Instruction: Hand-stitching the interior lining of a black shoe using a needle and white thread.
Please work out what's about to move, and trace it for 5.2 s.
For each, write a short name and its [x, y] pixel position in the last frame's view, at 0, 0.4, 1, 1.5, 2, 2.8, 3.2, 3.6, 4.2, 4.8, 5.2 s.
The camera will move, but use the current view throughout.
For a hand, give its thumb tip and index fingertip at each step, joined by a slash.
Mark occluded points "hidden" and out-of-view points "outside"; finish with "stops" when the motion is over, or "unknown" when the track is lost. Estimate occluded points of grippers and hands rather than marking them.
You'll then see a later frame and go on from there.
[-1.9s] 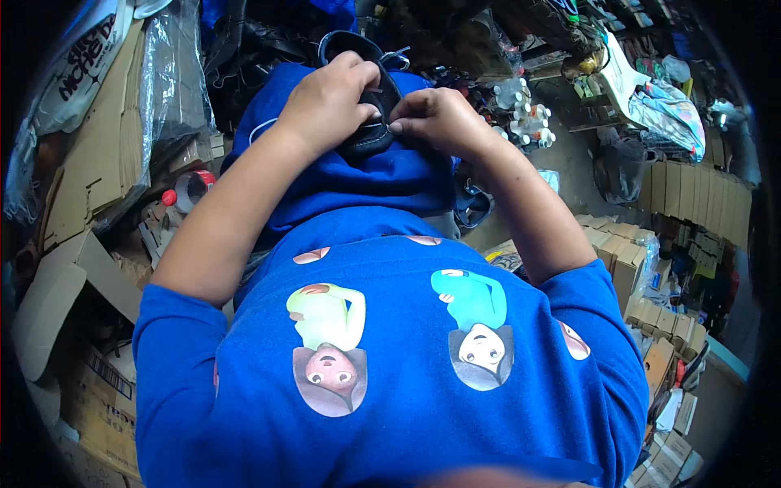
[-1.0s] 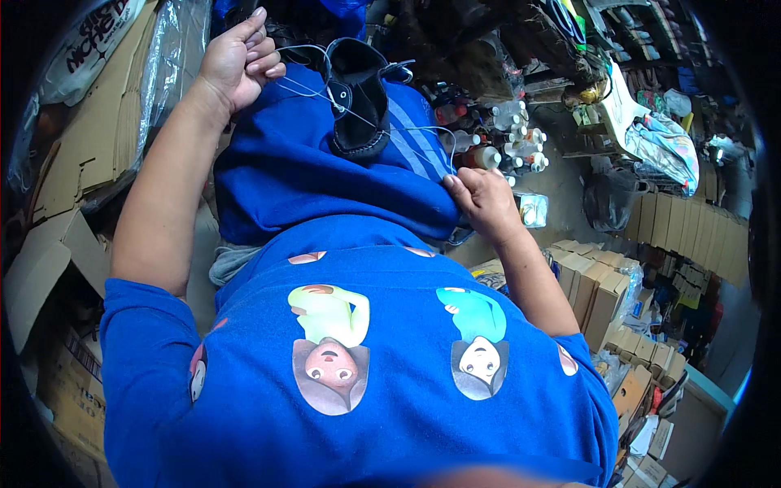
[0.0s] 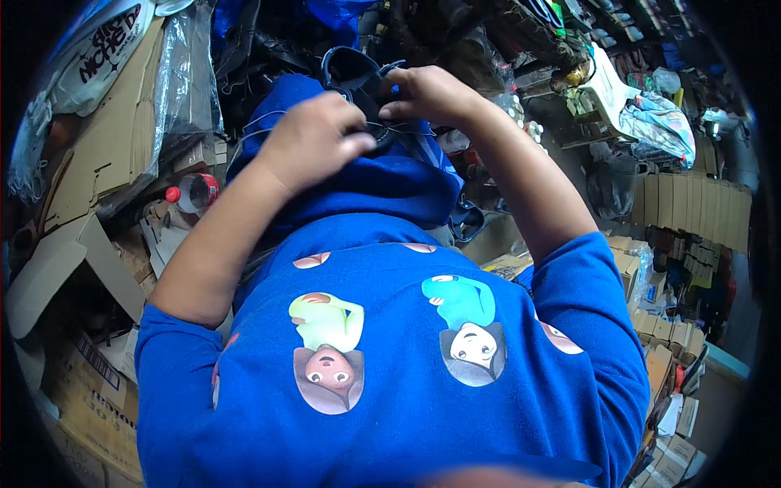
black shoe: [362, 95] [353, 96] [372, 91] [367, 70] [363, 74] [364, 93] [364, 93] [365, 93] [369, 92] [368, 102] [369, 101]
white thread with needle: [383, 127] [341, 130] [381, 135] [379, 135] [409, 141] [395, 141] [395, 140] [394, 138] [393, 134] [377, 127] [383, 132]
left hand: [368, 144]/[357, 128] [320, 83]/[302, 72] [366, 164]/[364, 143] [386, 116]/[390, 105] [387, 126]/[388, 118] [380, 125]/[394, 124] [381, 124]/[394, 124] [383, 125]/[396, 123] [381, 134]/[403, 124] [329, 132]/[355, 116] [342, 129]/[350, 124]
right hand: [387, 111]/[380, 90] [375, 135]/[389, 131] [389, 132]/[400, 140] [394, 142]/[406, 134] [444, 149]/[445, 153] [427, 141]/[417, 134] [426, 140]/[415, 134] [422, 139]/[413, 133] [422, 140]/[410, 131] [414, 162]/[397, 141] [417, 151]/[398, 137]

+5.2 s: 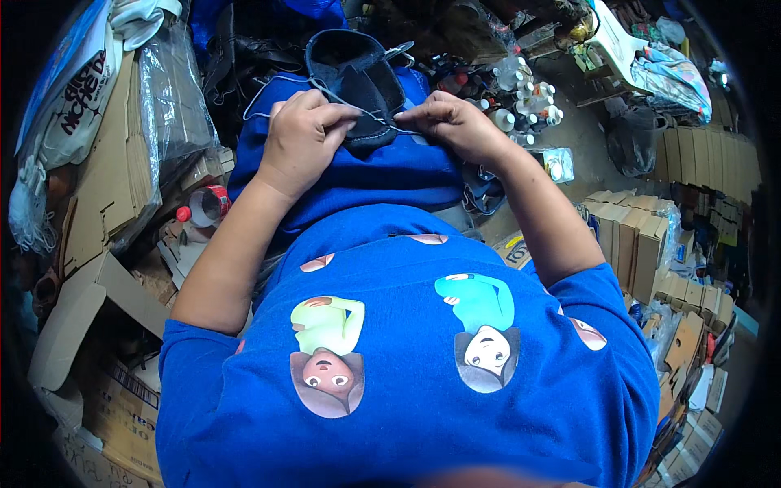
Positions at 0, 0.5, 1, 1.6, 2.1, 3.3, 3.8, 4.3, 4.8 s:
white thread with needle: [378, 120] [379, 120] [384, 120] [389, 124] [380, 120] [399, 114] [376, 124] [361, 123] [377, 118]
left hand: [337, 122]/[345, 115] [344, 124]/[361, 116] [351, 120]/[364, 113] [360, 117]/[370, 113] [360, 128]/[358, 117] [363, 120]/[366, 119] [275, 153]/[288, 141] [300, 120]/[301, 120] [196, 97]/[194, 85]
right hand: [422, 131]/[399, 119] [415, 120]/[398, 116] [416, 122]/[395, 113] [411, 128]/[393, 117] [397, 122]/[387, 111] [428, 90]/[427, 78] [468, 113]/[465, 107] [414, 131]/[427, 126] [515, 144]/[512, 135]

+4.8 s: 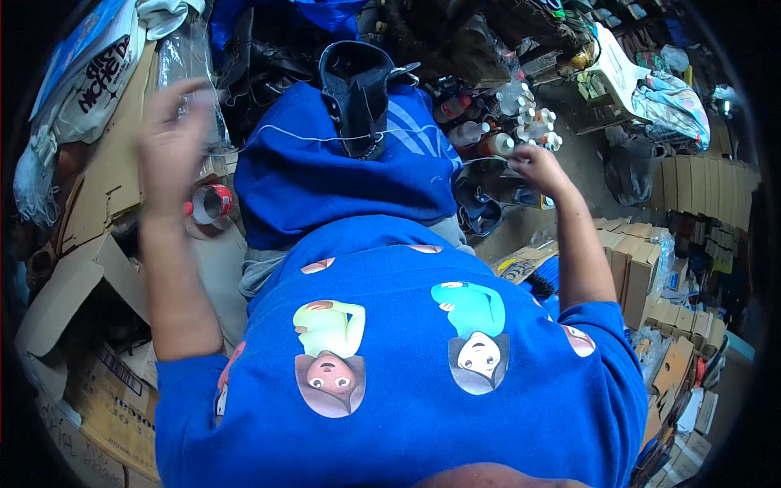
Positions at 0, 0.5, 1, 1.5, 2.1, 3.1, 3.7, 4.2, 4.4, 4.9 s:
black shoe: [359, 100] [361, 82] [363, 92] [361, 90] [360, 89] [355, 99] [355, 99] [348, 103] [343, 105] [340, 104]
white thread with needle: [378, 134] [388, 133] [380, 137] [380, 141] [378, 139] [367, 129] [333, 131] [285, 143] [295, 205] [307, 139]
left hand: [208, 96]/[207, 85] [375, 132]/[379, 120] [360, 138]/[390, 132] [359, 142]/[389, 135] [369, 133]/[376, 121] [266, 33]/[261, 65] [158, 141]/[167, 125] [261, 269]/[254, 261] [248, 310]/[236, 305] [255, 100]/[243, 89]
right hand: [510, 165]/[508, 157] [409, 130]/[403, 123] [404, 147]/[395, 137] [407, 137]/[392, 137] [385, 140]/[383, 134] [462, 189]/[481, 200] [484, 109]/[490, 73] [371, 120]/[376, 94] [366, 133]/[377, 111] [368, 141]/[382, 126]

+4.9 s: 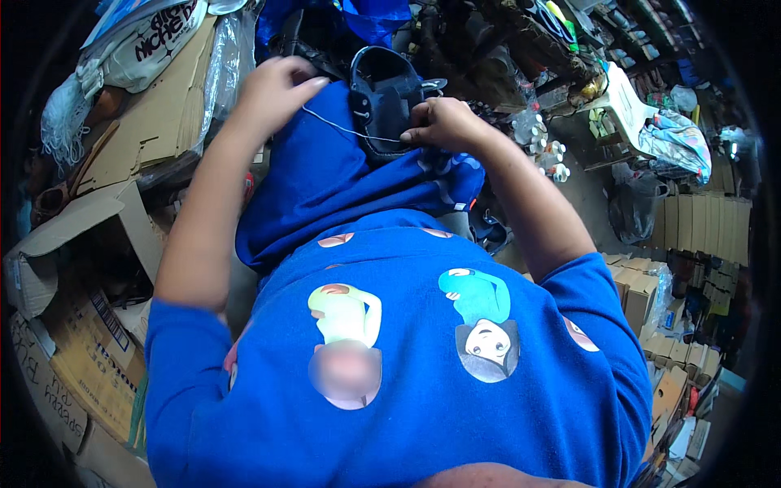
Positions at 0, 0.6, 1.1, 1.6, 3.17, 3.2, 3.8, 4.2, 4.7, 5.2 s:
black shoe: [386, 104] [405, 96] [404, 96] [411, 102] [402, 105] stops
white thread with needle: [348, 132] [413, 130] [362, 121] [374, 120] [408, 153] [408, 153] [413, 153] [400, 154] [381, 129] [402, 145]
left hand: [317, 82]/[307, 72] [482, 237]/[487, 231] [381, 61]/[366, 54] [381, 75]/[378, 68] [417, 129]/[428, 129] [417, 129]/[428, 129] [416, 136]/[433, 128] [389, 70]/[406, 62] [337, 100]/[348, 92] [379, 133]/[386, 127]
right hand: [403, 140]/[416, 132] [410, 116]/[427, 113] [401, 133]/[415, 128] [418, 136]/[434, 141] [450, 146]/[445, 140] [449, 146]/[444, 140] [448, 148]/[438, 137] [442, 149]/[437, 141] [442, 164]/[426, 146] [443, 146]/[428, 139]

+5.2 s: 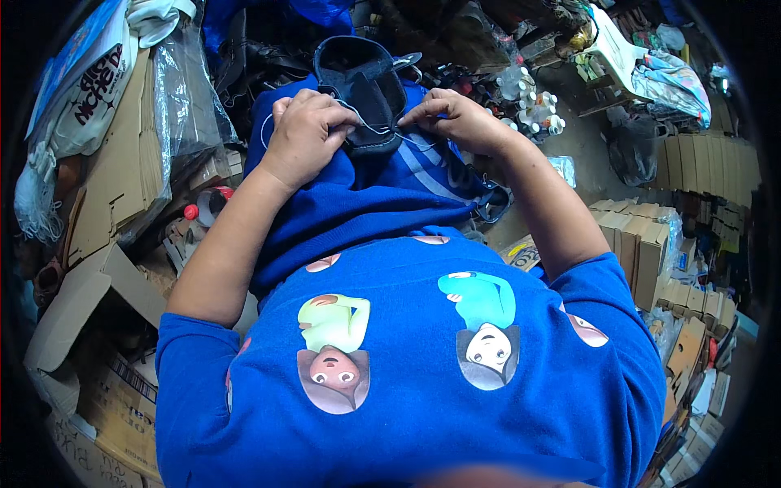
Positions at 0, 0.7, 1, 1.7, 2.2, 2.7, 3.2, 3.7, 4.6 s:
white thread with needle: [376, 129] [378, 134] [385, 133] [385, 132] [388, 132] [409, 137] [377, 131] [383, 103] [364, 128]
left hand: [345, 130]/[351, 121] [341, 130]/[354, 126] [353, 126]/[365, 120] [376, 137]/[371, 130] [357, 134]/[357, 128] [367, 130]/[366, 127] [324, 148]/[336, 143] [383, 160]/[388, 169] [58, 170]/[53, 171]
right hand: [421, 126]/[402, 122] [419, 126]/[401, 124] [421, 131]/[400, 124] [398, 131]/[392, 123] [422, 135]/[424, 126] [432, 102]/[433, 91] [422, 130]/[411, 125] [413, 59]/[399, 74] [518, 151]/[510, 145]

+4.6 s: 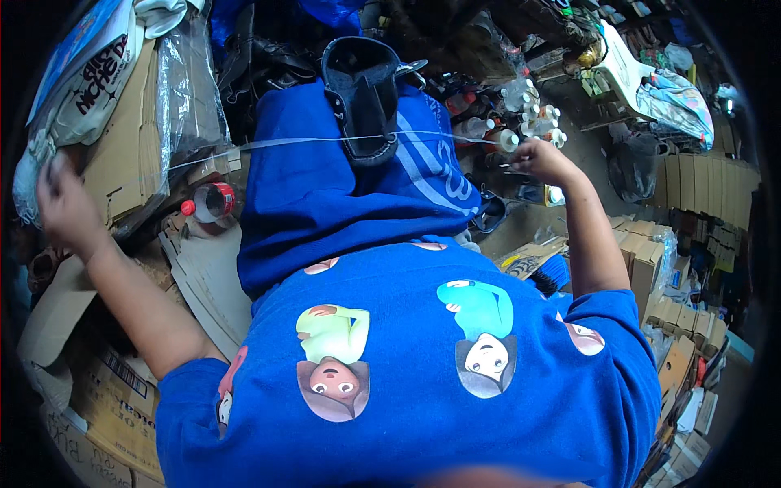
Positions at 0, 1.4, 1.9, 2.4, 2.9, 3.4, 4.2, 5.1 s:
white thread with needle: [366, 137] [389, 139] [382, 138] [388, 140] [388, 138] [394, 139] [389, 143] [374, 130]
left hand: [60, 157]/[54, 158] [370, 138]/[396, 133] [368, 130]/[382, 122] [362, 134]/[379, 131] [385, 136]/[391, 132] [383, 136]/[392, 131] [364, 142]/[392, 138] [281, 89]/[283, 84]
right hand: [517, 166]/[510, 159] [415, 144]/[401, 139] [412, 138]/[400, 136] [418, 131]/[401, 131] [427, 138]/[402, 135] [426, 143]/[405, 136] [417, 151]/[400, 141] [481, 118]/[467, 116]

